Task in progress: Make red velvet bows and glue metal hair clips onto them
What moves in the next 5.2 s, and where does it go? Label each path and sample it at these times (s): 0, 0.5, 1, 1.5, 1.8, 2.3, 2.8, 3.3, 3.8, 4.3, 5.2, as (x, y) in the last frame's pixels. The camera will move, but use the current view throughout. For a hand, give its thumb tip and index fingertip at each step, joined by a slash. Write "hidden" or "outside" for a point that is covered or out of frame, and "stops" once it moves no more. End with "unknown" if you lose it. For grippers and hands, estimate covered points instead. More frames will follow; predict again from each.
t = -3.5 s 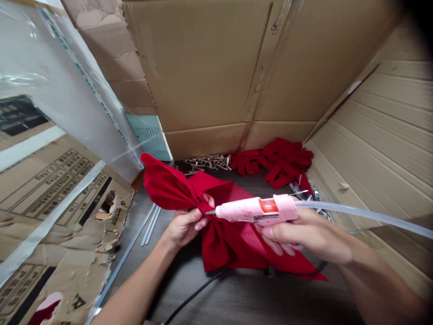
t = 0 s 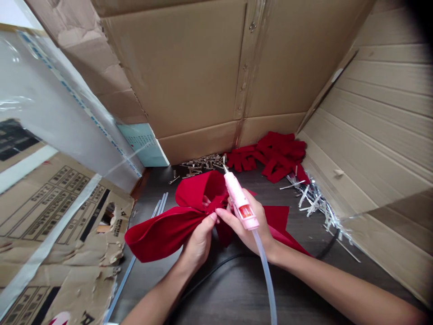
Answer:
red velvet bow: (212, 207) (204, 197) (184, 201) (194, 221) (195, 224) (194, 224) (187, 226) (192, 228) stops
pink hot glue gun: (239, 200) (284, 167) (287, 203) (278, 209) (281, 212) stops
metal hair clip: hidden hidden hidden hidden hidden (223, 160) (231, 177) (231, 191) (228, 203) (225, 208) (225, 214)
left hand: (216, 212)/(216, 215) (202, 200)/(199, 198) (181, 196)/(182, 190) (198, 223)/(191, 227) (193, 225)/(192, 226) (193, 225)/(198, 223) (181, 222)/(182, 213) (181, 187)/(176, 200) (190, 194)/(186, 193) (193, 198)/(193, 195) (228, 220)/(226, 218)
right hand: (218, 210)/(231, 208) (262, 184)/(274, 177) (295, 212)/(293, 209) (273, 194)/(263, 187) (232, 172)/(228, 171) (221, 167)/(222, 163) (235, 183)/(236, 187) (231, 200)/(235, 204) (229, 212)/(233, 215) (228, 216)/(232, 219) (226, 224)/(229, 228)

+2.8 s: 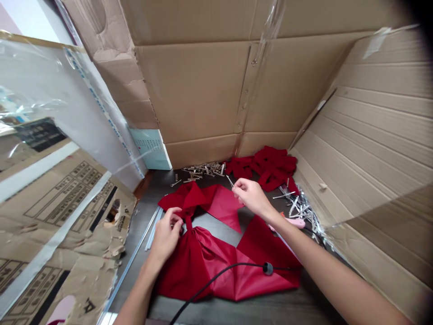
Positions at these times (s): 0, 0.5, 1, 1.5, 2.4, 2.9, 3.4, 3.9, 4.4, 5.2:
metal hair clip: (231, 182) (230, 195) (227, 206) (224, 210) (224, 215) (222, 215) (224, 214) (231, 213) (228, 218) (227, 212)
left hand: (183, 221)/(184, 212) (187, 187)/(181, 199) (194, 194)/(190, 193) (197, 198)/(197, 196) (227, 219)/(225, 218) (225, 215)/(222, 216) (216, 215)/(222, 213) (220, 220)/(227, 214) (216, 221)/(224, 213) (216, 217)/(226, 212)
right hand: (234, 188)/(235, 192) (230, 203)/(234, 207) (228, 214)/(231, 217) (227, 218)/(230, 221) (225, 224)/(227, 228) (224, 223)/(221, 229) (223, 221)/(222, 230) (227, 222)/(227, 230) (226, 226)/(228, 233) (225, 220)/(226, 229)

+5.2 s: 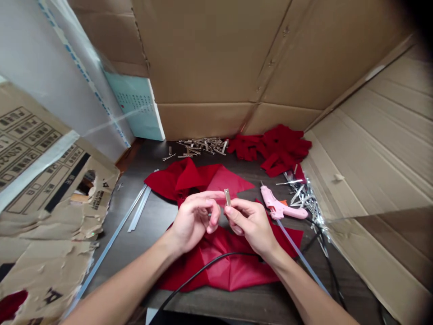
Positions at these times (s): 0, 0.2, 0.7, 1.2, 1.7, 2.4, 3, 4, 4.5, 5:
pink hot glue gun: (275, 205) (275, 205) (275, 205) (275, 205) (275, 205) (275, 205) (275, 205) (269, 195) (280, 183) (258, 187)
metal hair clip: (228, 199) (232, 196) (231, 196) (229, 195) (233, 193) (240, 189) (238, 199) (209, 194) (214, 193) (232, 199)
left hand: (216, 205)/(228, 198) (222, 206)/(232, 197) (219, 203)/(231, 196) (218, 200)/(232, 195) (219, 203)/(234, 192) (224, 203)/(233, 197) (216, 188)/(209, 208) (215, 189)/(211, 190) (225, 205)/(218, 190) (239, 216)/(232, 203)
right hand: (225, 208)/(224, 217) (228, 205)/(227, 215) (229, 204)/(228, 214) (229, 203)/(231, 217) (230, 200)/(227, 208) (237, 197)/(236, 208) (240, 202)/(233, 213) (267, 194)/(259, 190) (284, 196)/(280, 189) (244, 200)/(244, 196)

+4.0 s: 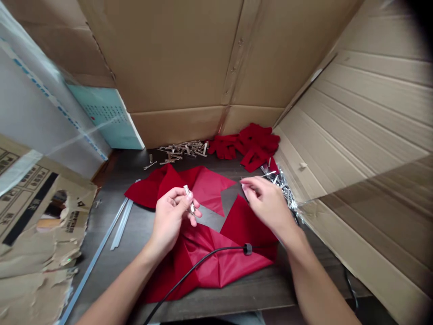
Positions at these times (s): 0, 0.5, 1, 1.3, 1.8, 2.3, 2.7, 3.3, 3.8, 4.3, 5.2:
pink hot glue gun: (249, 191) (259, 179) (240, 185) (241, 186) (236, 193) (239, 211) (235, 216) (235, 217) (236, 218) (236, 219) (237, 222)
metal hair clip: (189, 200) (196, 198) (211, 201) (221, 212) (219, 217) (201, 201) (200, 202) (201, 204) (202, 204) (201, 203) (199, 200)
left hand: (195, 194)/(192, 196) (206, 208)/(200, 194) (219, 216)/(213, 205) (225, 218)/(217, 209) (222, 229)/(221, 201) (213, 214)/(197, 188) (211, 215)/(198, 188) (212, 218)/(199, 189) (213, 218)/(199, 190) (211, 217)/(198, 189) (210, 214)/(195, 188)
right hand: (245, 191)/(238, 188) (261, 190)/(257, 184) (222, 200)/(223, 196) (224, 200)/(225, 197) (217, 208)/(220, 207) (224, 221)/(223, 227) (221, 228)/(225, 238) (221, 228)/(224, 239) (221, 229)/(222, 237) (222, 230)/(222, 236) (221, 234)/(220, 238)

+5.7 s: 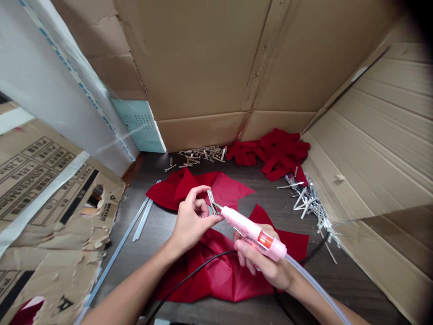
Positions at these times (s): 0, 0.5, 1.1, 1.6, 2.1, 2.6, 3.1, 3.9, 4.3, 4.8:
red velvet bow: (184, 219) (184, 219) (184, 219) (184, 219) (184, 219) (184, 219) (184, 219) (183, 223) (192, 225) (202, 229)
pink hot glue gun: (253, 233) (253, 234) (252, 237) (252, 237) (286, 182) (281, 199) (286, 204) stops
metal hair clip: (212, 202) (211, 202) (209, 199) (207, 199) (209, 198) (211, 200) (215, 214) (203, 214) (210, 223) (218, 217)
left hand: (222, 216)/(209, 190) (221, 215)/(208, 190) (219, 213)/(206, 188) (216, 212)/(204, 187) (219, 213)/(206, 182) (220, 217)/(209, 183) (226, 242)/(216, 193) (183, 215)/(182, 226) (195, 218)/(192, 222) (204, 225)/(201, 218)
right hand: (235, 243)/(236, 250) (235, 245)/(237, 254) (235, 248)/(240, 261) (233, 248)/(242, 267) (279, 191)/(289, 192) (292, 205)/(278, 192) (216, 218)/(215, 219) (203, 217)/(205, 219) (209, 226)/(214, 229) (218, 221)/(218, 220)

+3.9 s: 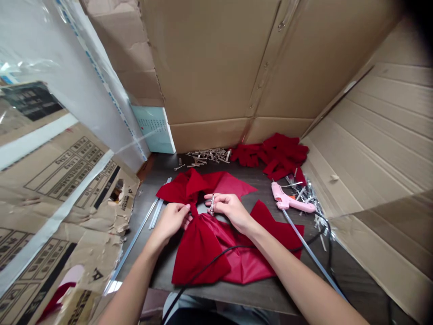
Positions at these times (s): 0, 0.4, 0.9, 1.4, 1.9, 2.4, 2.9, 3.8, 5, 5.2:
red velvet bow: (194, 212) (204, 212) (212, 216) (212, 217) (213, 217) (214, 219) stops
metal hair clip: (212, 204) (220, 210) (227, 203) (227, 199) (229, 201) (222, 218) (219, 220) stops
left hand: (194, 206)/(192, 216) (206, 206)/(203, 211) (214, 212)/(210, 209) (213, 213)/(205, 201) (213, 214)/(206, 199) (212, 216)/(203, 201) (215, 218)/(206, 202) stops
right hand: (212, 207)/(214, 209) (219, 212)/(223, 215) (227, 206)/(227, 206) (226, 201)/(226, 201) (229, 204)/(230, 207) (226, 223)/(228, 226) (224, 225)/(226, 229) (222, 225)/(226, 229) (220, 239)/(212, 210) (220, 242)/(212, 212)

